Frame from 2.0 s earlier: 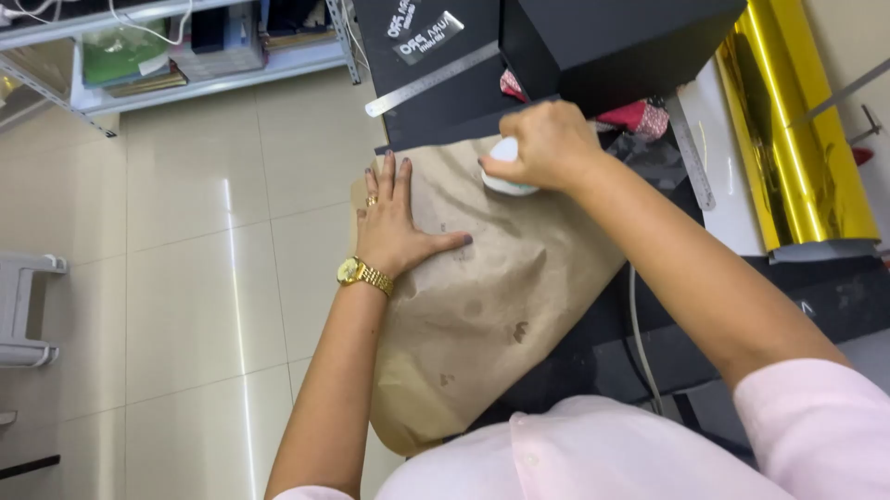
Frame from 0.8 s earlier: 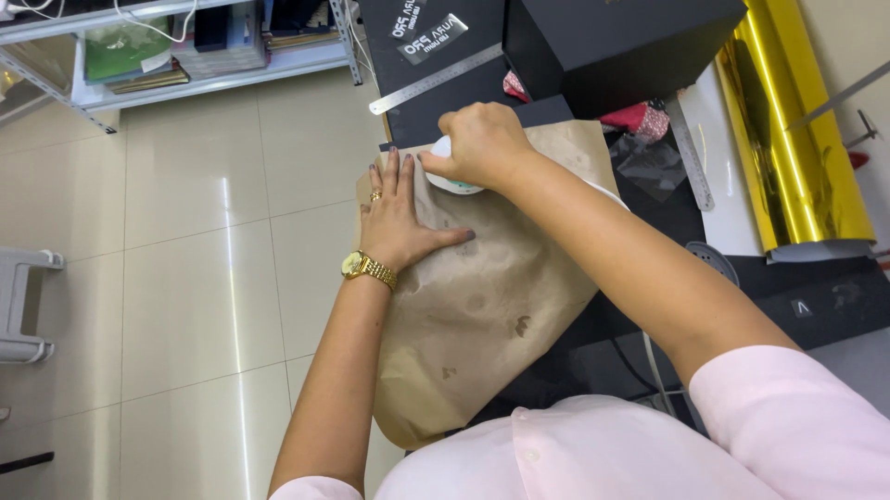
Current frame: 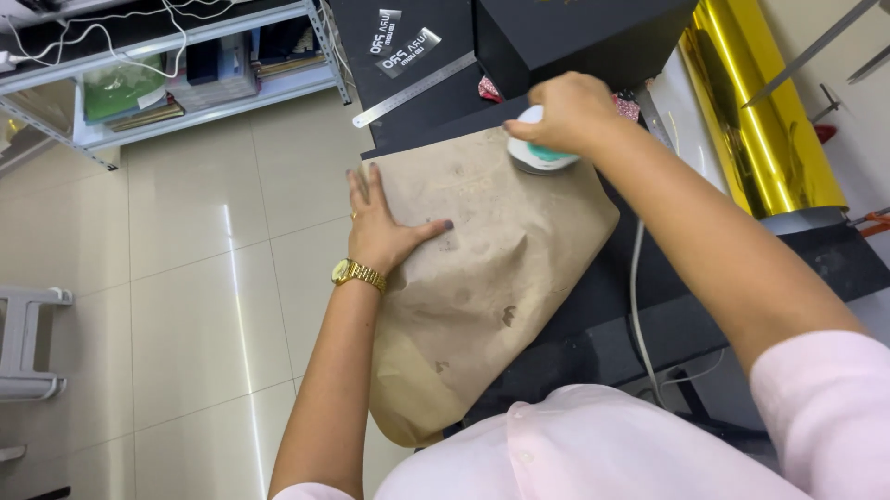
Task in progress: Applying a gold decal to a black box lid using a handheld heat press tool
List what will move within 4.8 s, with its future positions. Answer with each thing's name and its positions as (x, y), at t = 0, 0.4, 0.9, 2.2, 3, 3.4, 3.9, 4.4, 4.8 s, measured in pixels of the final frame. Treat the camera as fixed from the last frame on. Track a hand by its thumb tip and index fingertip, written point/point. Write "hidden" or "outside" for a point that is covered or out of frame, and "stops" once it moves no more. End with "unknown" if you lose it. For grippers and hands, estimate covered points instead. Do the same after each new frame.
white and teal mini heat press: (542, 143) (800, 238) (706, 246) stops
brown protective sheet: (473, 271) (483, 261) (481, 263) (529, 323) stops
left hand: (449, 225)/(369, 164) (442, 248)/(367, 215) (442, 299)/(401, 286) (434, 249)/(437, 248) (419, 192)/(423, 182) (421, 194)/(432, 182) stops
right hand: (506, 125)/(541, 123) (761, 204)/(821, 210) (683, 220)/(721, 221) (527, 205)/(527, 205) (531, 194)/(522, 190) stops

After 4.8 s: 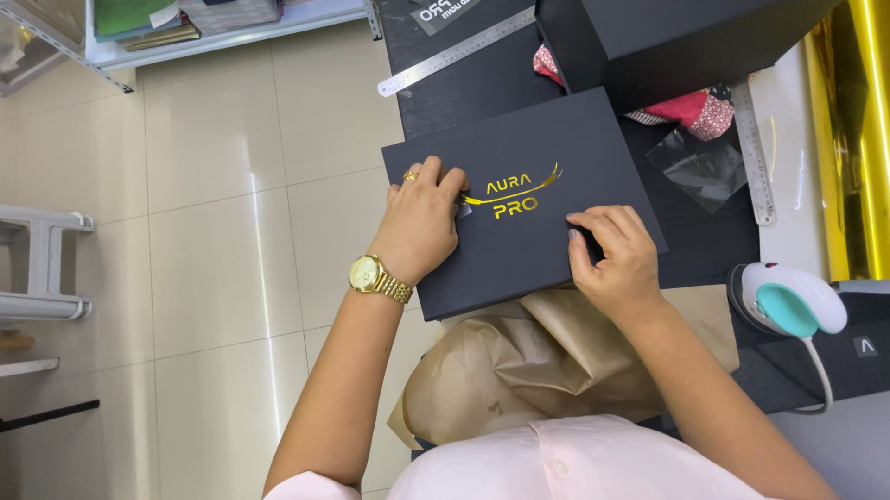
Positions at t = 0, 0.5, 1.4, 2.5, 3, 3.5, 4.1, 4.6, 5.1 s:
small clear film scrap: (464, 210) (465, 212) (466, 208) (459, 201) (523, 278) (691, 193) (694, 196) hidden hidden
left hand: (448, 208)/(462, 196) (450, 209)/(460, 199) (458, 193)/(460, 194) (445, 207)/(442, 213) (516, 284)/(524, 282) (508, 242)/(455, 180) (570, 314)/(591, 262) (383, 80)/(389, 87) (420, 31)/(431, 15)
right hand: (576, 228)/(569, 221) (575, 230)/(567, 223) (576, 227)/(571, 220) (576, 227)/(570, 219) (530, 283)/(520, 273) (690, 196)/(693, 207) (698, 200)/(697, 198) (687, 192)/(686, 158) (622, 217)/(624, 183)

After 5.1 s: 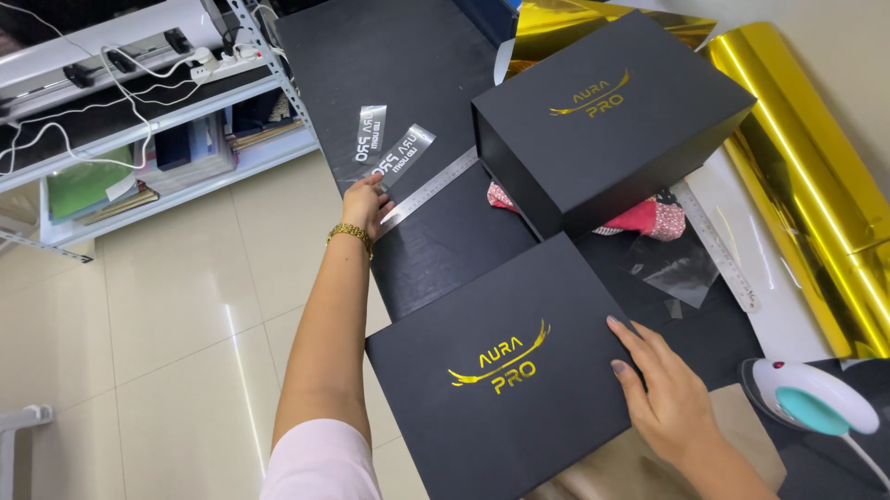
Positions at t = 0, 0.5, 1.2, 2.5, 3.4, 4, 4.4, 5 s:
brown protective sheet: (647, 465) (647, 465) (647, 465) (647, 465) outside outside (815, 262) (834, 286)
black box with gold logo: (508, 368) (508, 368) (508, 368) (501, 382) outside stops
gold AURA PRO LED LIGHTS decal: (402, 154) (403, 151) (425, 288) (624, 370) (793, 424) outside outside (796, 460)
left hand: (374, 193)/(381, 175) (377, 182)/(383, 172) (385, 367)/(398, 320) (463, 493)/outside outside outside outside (740, 331)/(784, 279)
right hand: (622, 362)/(611, 322) (624, 362)/(613, 324) (585, 392)/(589, 364) (692, 375)/(697, 368) outside outside outside outside/(882, 482)

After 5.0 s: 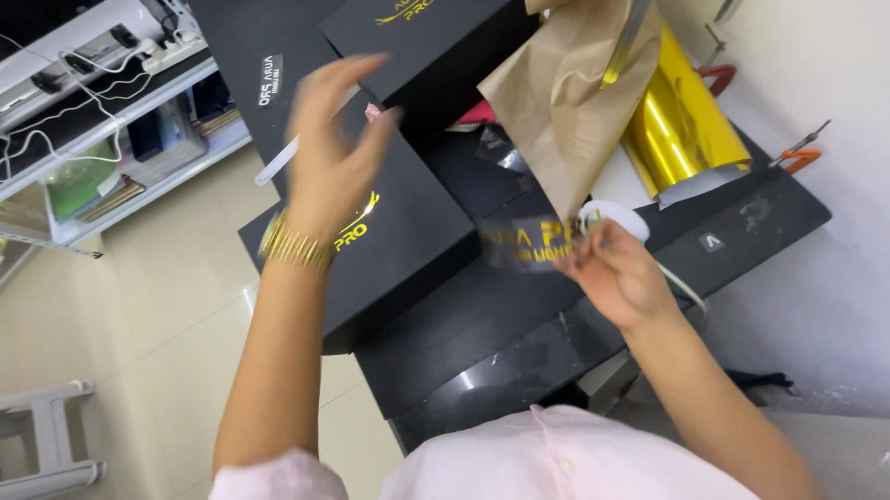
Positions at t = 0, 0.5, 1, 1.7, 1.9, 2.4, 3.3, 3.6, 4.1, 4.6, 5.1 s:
black box with gold logo: (373, 243) (352, 248) (427, 310) (453, 314) (456, 312) (458, 363) (356, 284) (367, 258) (378, 249) (360, 256) (365, 249)
gold AURA PRO LED LIGHTS decal: (535, 242) (457, 202) (595, 307) (629, 351) (628, 350) (682, 288) (491, 250) (366, 178) (250, 299) (360, 156) (356, 165)
left hand: (385, 111)/(386, 62) (294, 315)/(316, 301) (359, 403)/(371, 368) (411, 434)/(406, 427) (418, 440)/(418, 440) (384, 488)/outside (238, 185)/(202, 140) (267, 190)/(199, 140) (240, 185)/(225, 146) (291, 187)/(267, 164) (313, 206)/(250, 191)
right hand: (595, 243)/(597, 247) (495, 184)/(500, 181) (602, 271)/(595, 274) (628, 329)/(630, 323) (626, 330)/(628, 322) (683, 277)/(679, 272) (526, 233)/(520, 223) (407, 111)/(411, 107) (285, 265)/(282, 257) (401, 142)/(406, 133) (414, 154)/(415, 145)

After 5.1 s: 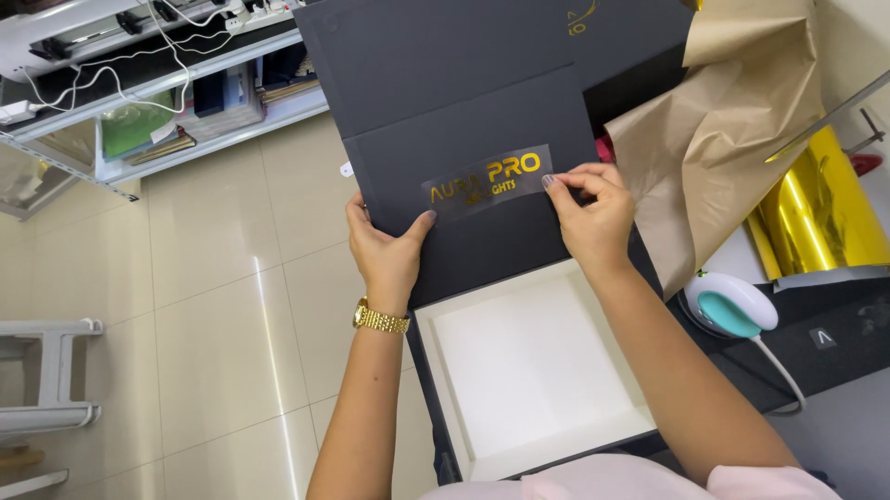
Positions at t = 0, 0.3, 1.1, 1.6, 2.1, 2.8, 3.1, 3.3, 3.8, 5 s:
gold AURA PRO LED LIGHTS decal: (488, 182) (494, 183) (498, 188) (498, 197) (491, 199) (490, 199) (487, 198) (488, 196) (487, 195) (488, 186)
left hand: (433, 216)/(371, 186) (439, 213)/(373, 190) (442, 221)/(366, 199) (442, 227)/(363, 205) (437, 229)/(358, 209) (436, 227)/(362, 209) stops
right hand: (549, 182)/(554, 173) (557, 179)/(565, 169) (555, 184)/(569, 177) (557, 190)/(572, 183) (550, 192)/(566, 186) (548, 191)/(562, 188) (545, 189)/(559, 186) (547, 190)/(561, 187) (545, 191)/(559, 187) (437, 271)/(432, 212)

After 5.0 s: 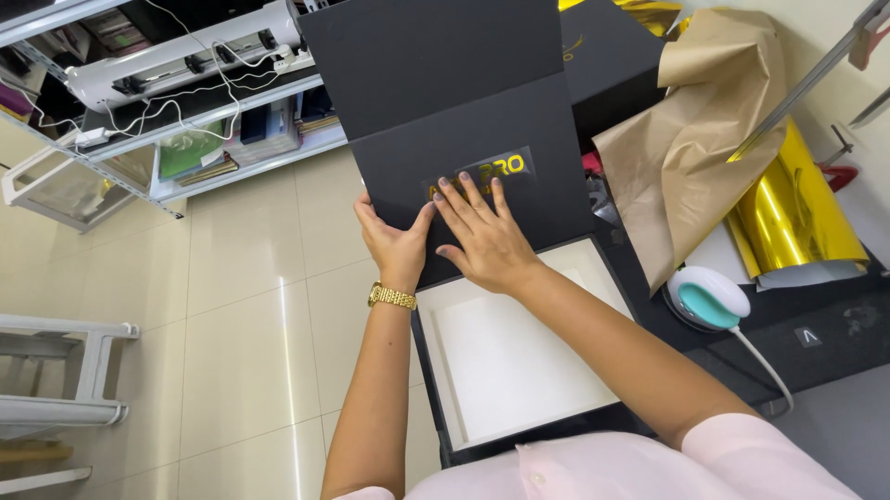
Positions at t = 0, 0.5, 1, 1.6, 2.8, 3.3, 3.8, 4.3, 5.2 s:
gold AURA PRO LED LIGHTS decal: (481, 176) (480, 182) (479, 184) (478, 187) (470, 199) (466, 203) (468, 203) stops
left hand: (434, 204)/(379, 189) (436, 204)/(380, 191) (433, 204)/(379, 191) (434, 207)/(378, 194) (433, 225)/(389, 220) (432, 221)/(390, 220) (436, 223)/(394, 219) (437, 221)/(394, 217) (434, 239)/(398, 215)
right hand: (435, 248)/(433, 197) (522, 180)/(569, 137) (527, 179)/(564, 161) (530, 179)/(567, 166) (517, 194)/(555, 176) (522, 111)/(546, 136) (480, 171)/(494, 138) (454, 241)/(468, 193) (680, 277)/(714, 279)

